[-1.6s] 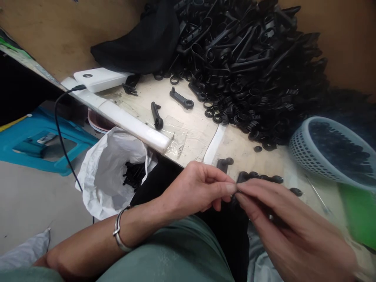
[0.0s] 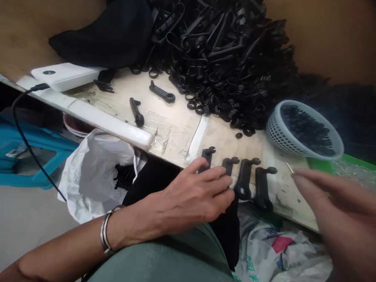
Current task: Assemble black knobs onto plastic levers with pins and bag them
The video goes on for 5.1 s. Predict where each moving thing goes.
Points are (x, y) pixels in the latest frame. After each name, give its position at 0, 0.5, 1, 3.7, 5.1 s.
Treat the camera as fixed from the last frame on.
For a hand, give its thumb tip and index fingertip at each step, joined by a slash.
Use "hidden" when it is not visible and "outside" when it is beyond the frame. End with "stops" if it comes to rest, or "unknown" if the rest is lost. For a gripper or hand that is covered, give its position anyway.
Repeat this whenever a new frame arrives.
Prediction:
black lever with knob: (262, 189) (262, 189) (262, 189) (265, 180) (265, 180)
gray electric drill: hidden hidden hidden outside (368, 177)
left hand: (229, 202)/(227, 192) (243, 205)/(243, 194) (249, 203)/(245, 201) (268, 209)/(262, 206) (269, 206)/(262, 204)

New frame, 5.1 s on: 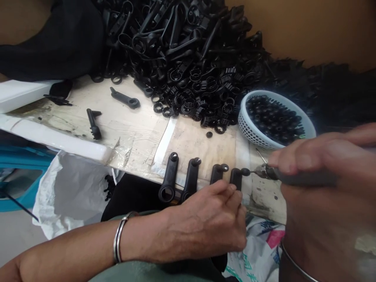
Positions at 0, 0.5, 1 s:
gray electric drill: (317, 176) (343, 164) (353, 194)
right hand: (290, 146)/(304, 157) (297, 147)/(316, 139) unknown

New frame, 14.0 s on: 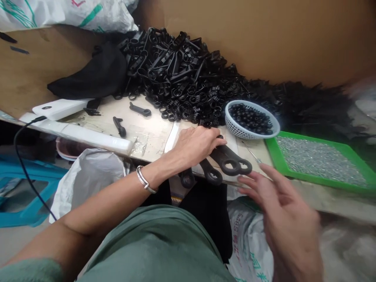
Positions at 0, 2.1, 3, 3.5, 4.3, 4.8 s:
black plastic lever: (119, 127) (119, 127) (153, 131) (181, 148) (176, 151) (174, 153)
black plastic lever: (140, 110) (140, 110) hidden hidden hidden (215, 156)
black plastic lever: hidden hidden hidden hidden (147, 100) (165, 109)
left hand: (224, 139)/(211, 145) (100, 164)/(105, 171) (159, 134)/(159, 133) (174, 158)/(188, 152) (182, 162)/(179, 162) (174, 169)/(177, 162)
right hand: (264, 180)/(268, 168) (165, 142)/(168, 138) unknown

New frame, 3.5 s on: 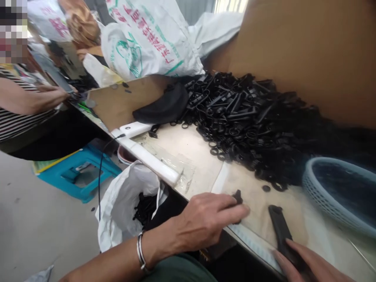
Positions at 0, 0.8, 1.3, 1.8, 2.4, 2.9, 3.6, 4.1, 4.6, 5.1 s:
black plastic lever: (237, 206) (230, 207) (226, 207) (217, 194) (228, 207) (232, 205) (233, 197) (229, 200) stops
black plastic lever: hidden hidden (279, 227) (279, 227) (279, 227) (279, 227) (279, 227) (282, 233) (284, 235) (285, 228)
black plastic lever: hidden (201, 131) (226, 152) (259, 227) (253, 223) (253, 222) (257, 216) stops
small black knob: (266, 188) (266, 188) (266, 188) (266, 188) (266, 188) (266, 188) (266, 188) (266, 188) (293, 210) (337, 246)
left hand: (223, 213)/(244, 212) (229, 218)/(223, 213) (219, 226)/(223, 215) (215, 200)/(200, 221) (210, 212)/(207, 213) (221, 216)/(230, 205) (243, 240)/(246, 220) (249, 238)/(257, 238) (273, 261)/(274, 252) (283, 258)/(282, 258)

